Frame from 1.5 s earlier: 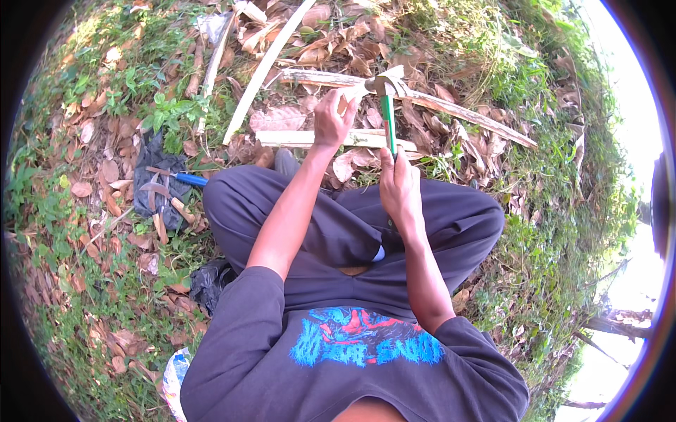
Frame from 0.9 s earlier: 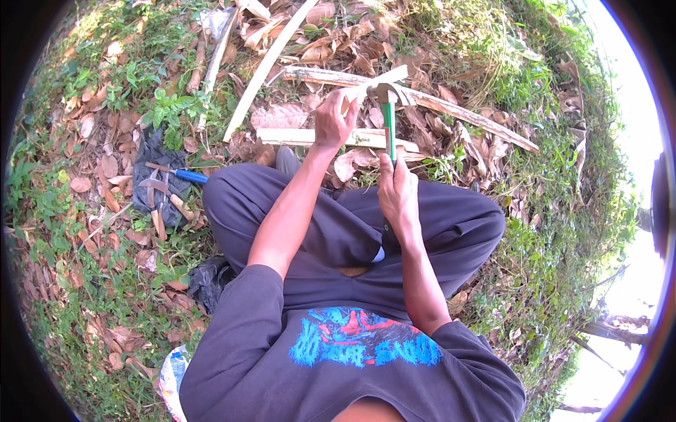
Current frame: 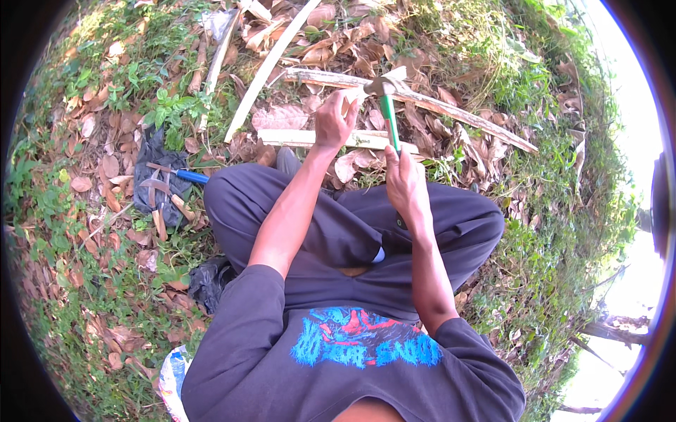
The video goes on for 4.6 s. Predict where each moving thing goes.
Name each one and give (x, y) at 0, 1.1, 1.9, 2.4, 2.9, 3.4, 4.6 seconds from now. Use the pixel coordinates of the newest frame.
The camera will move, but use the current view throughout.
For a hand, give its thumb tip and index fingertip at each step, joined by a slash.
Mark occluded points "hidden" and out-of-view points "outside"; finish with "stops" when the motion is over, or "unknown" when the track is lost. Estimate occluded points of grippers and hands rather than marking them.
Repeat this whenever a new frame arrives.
green-handled claw hammer: (391, 124) (401, 119) (416, 113) (389, 114) (404, 135) (403, 151) (393, 124)
right hand: (389, 149)/(393, 160) (384, 144)/(389, 158) (394, 144)/(399, 156) (389, 144)/(398, 151) (396, 160)/(397, 170) (397, 176)/(395, 190) (393, 147)/(400, 150)

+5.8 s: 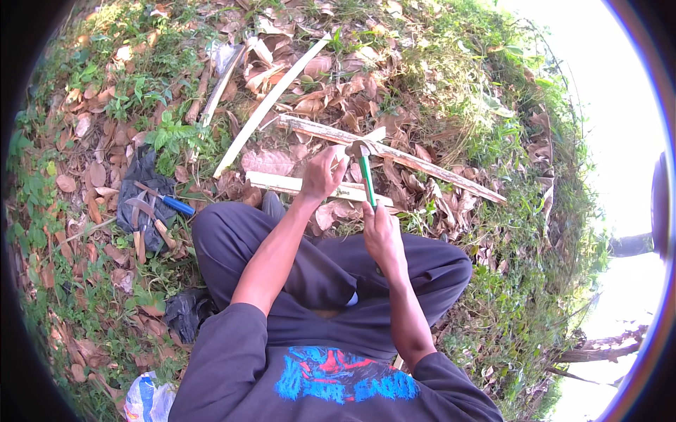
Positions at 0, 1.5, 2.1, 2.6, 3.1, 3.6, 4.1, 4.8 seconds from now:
green-handled claw hammer: (368, 183) (370, 178) (379, 181) (375, 181) (386, 180) (378, 185) (378, 179) (409, 184)
right hand: (364, 204)/(370, 203) (374, 203)/(376, 210) (380, 203)/(381, 210) (372, 204)/(378, 208) (377, 205)/(379, 206) (372, 206)/(376, 214) (379, 200)/(382, 209) (390, 202)/(385, 208)

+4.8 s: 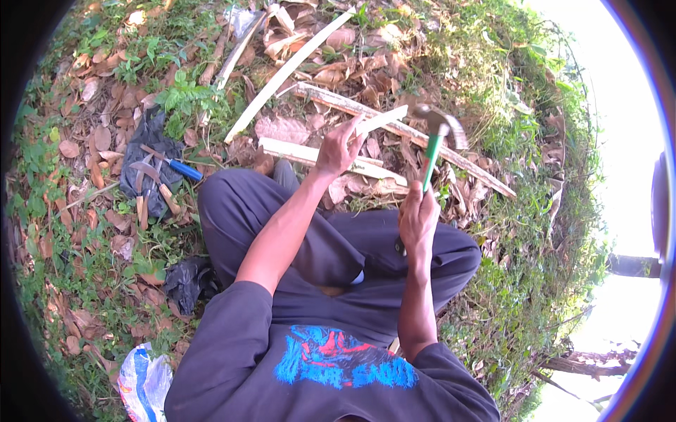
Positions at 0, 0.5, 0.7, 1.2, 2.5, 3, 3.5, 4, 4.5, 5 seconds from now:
green-handled claw hammer: (430, 166) (391, 157) (427, 158) (386, 158) (417, 156) (399, 159) (390, 158) (418, 155) (423, 161) (429, 196)
short pale wooden slat: (378, 121) (375, 116) (378, 118) (371, 117) (375, 116) (373, 120) (377, 114) (378, 121) (375, 114) (366, 113)
left hand: (363, 136)/(361, 114) (362, 131)/(359, 118) (364, 132)/(359, 121) (363, 130)/(357, 118) (364, 129)/(358, 118) (363, 126)/(357, 114) (365, 131)/(360, 119) (364, 132)/(359, 121) (362, 130)/(355, 117) (349, 127)/(345, 115)
right hand: (409, 181)/(402, 187) (392, 177)/(393, 185) (414, 173)/(406, 192) (384, 180)/(384, 189) (399, 174)/(394, 189) (392, 175)/(391, 184) (393, 178)/(393, 189) (403, 173)/(400, 184) (412, 180)/(408, 197) (420, 210)/(407, 223)

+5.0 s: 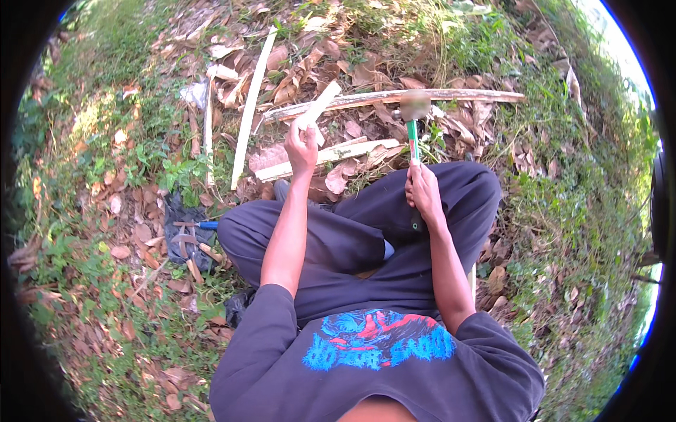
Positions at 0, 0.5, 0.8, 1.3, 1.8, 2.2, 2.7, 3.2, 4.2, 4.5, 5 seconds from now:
green-handled claw hammer: (414, 143) (406, 149) (403, 149) (402, 150) (398, 148) (394, 150) (403, 150) (367, 130) (364, 130) (380, 164) (391, 178)
short pale wooden slat: (318, 105) (315, 107) (308, 104) (305, 102) (311, 108) (317, 110) (331, 108) (334, 108) (331, 105) (326, 104) (321, 100)
left hand: (310, 125)/(304, 118) (300, 126)/(296, 118) (302, 127)/(293, 119) (301, 125)/(294, 109) (300, 130)/(299, 120) (308, 128)/(310, 110) (327, 121)/(323, 109) (335, 116)/(332, 105) (332, 113)/(332, 104) (320, 121)/(318, 104) (317, 121)/(309, 104)
right hand: (413, 161)/(409, 179) (405, 163)/(402, 179) (403, 163)/(403, 179) (403, 164)/(402, 180) (399, 166)/(398, 179) (395, 164)/(396, 178) (399, 165)/(397, 178) (371, 147)/(375, 165) (362, 148)/(370, 168) (380, 178)/(380, 195) (391, 191)/(388, 205)

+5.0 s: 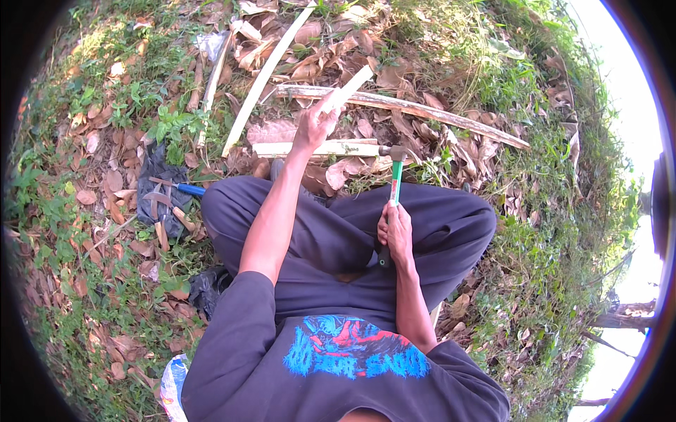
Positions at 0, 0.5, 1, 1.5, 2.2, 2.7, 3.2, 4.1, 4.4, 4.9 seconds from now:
green-handled claw hammer: (395, 188) (393, 188) (389, 163) (368, 129) (365, 125) (396, 107) (379, 119) (326, 91) (318, 96) (254, 122)
short pale wooden slat: (346, 90) (352, 95) (350, 93) (349, 97) (354, 97) (359, 99) (353, 99) (339, 140) (335, 153) (335, 153)
left hand: (336, 109)/(333, 90) (337, 112)/(335, 100) (329, 109)/(327, 99) (333, 112)/(334, 103) (334, 109)/(333, 98) (335, 114)/(334, 100) (335, 109)/(337, 100) (315, 85)/(323, 86) (299, 82)/(313, 86) (261, 104)/(257, 114)
right hand: (392, 201)/(385, 214) (388, 201)/(383, 215) (385, 181)/(380, 195) (365, 158)/(373, 155) (373, 141)/(380, 154) (386, 134)/(388, 150) (380, 143)/(382, 157) (335, 105)/(335, 95) (338, 107)/(339, 105) (327, 154)/(324, 140)

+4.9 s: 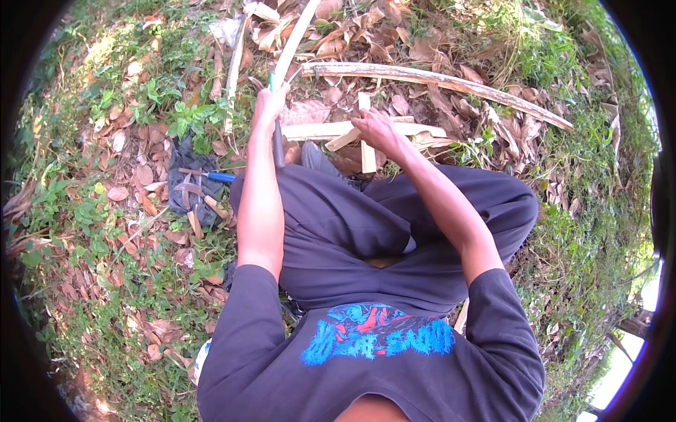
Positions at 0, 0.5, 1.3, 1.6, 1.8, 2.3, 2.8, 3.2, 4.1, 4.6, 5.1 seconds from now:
green-handled claw hammer: (276, 109) (296, 118) (296, 118) (296, 118) (296, 118) (296, 118) (296, 118) (296, 118) (296, 118) (296, 118) hidden
short pale wooden slat: (367, 133) (364, 132) (372, 81) (375, 82) (377, 83) (380, 84) (377, 84) (380, 85) (363, 91) (366, 92) (369, 98)
short pale wooden slat: (344, 138) (454, 129) (393, 70) (392, 71) (396, 73) (400, 75) (392, 75) (396, 75) hidden hidden (402, 87)
left hand: (282, 89)/(280, 99) (351, 132)/(367, 126) (372, 98)/(371, 80) (376, 99)/(376, 84) (377, 99)/(377, 85) (377, 101)/(376, 86) (378, 101)/(378, 87) (377, 102)/(377, 87) (368, 103)/(368, 87) (368, 100)/(368, 84) (330, 105)/(324, 91)
right hand: (358, 135)/(353, 120) (461, 151)/(448, 146) (391, 74)/(393, 69) (391, 72)/(393, 66) (394, 75)/(395, 68) (398, 76)/(399, 68) (387, 78)/(390, 61) (387, 79)/(391, 64) (371, 86)/(363, 79) (373, 86)/(366, 74) (363, 81)/(372, 71)

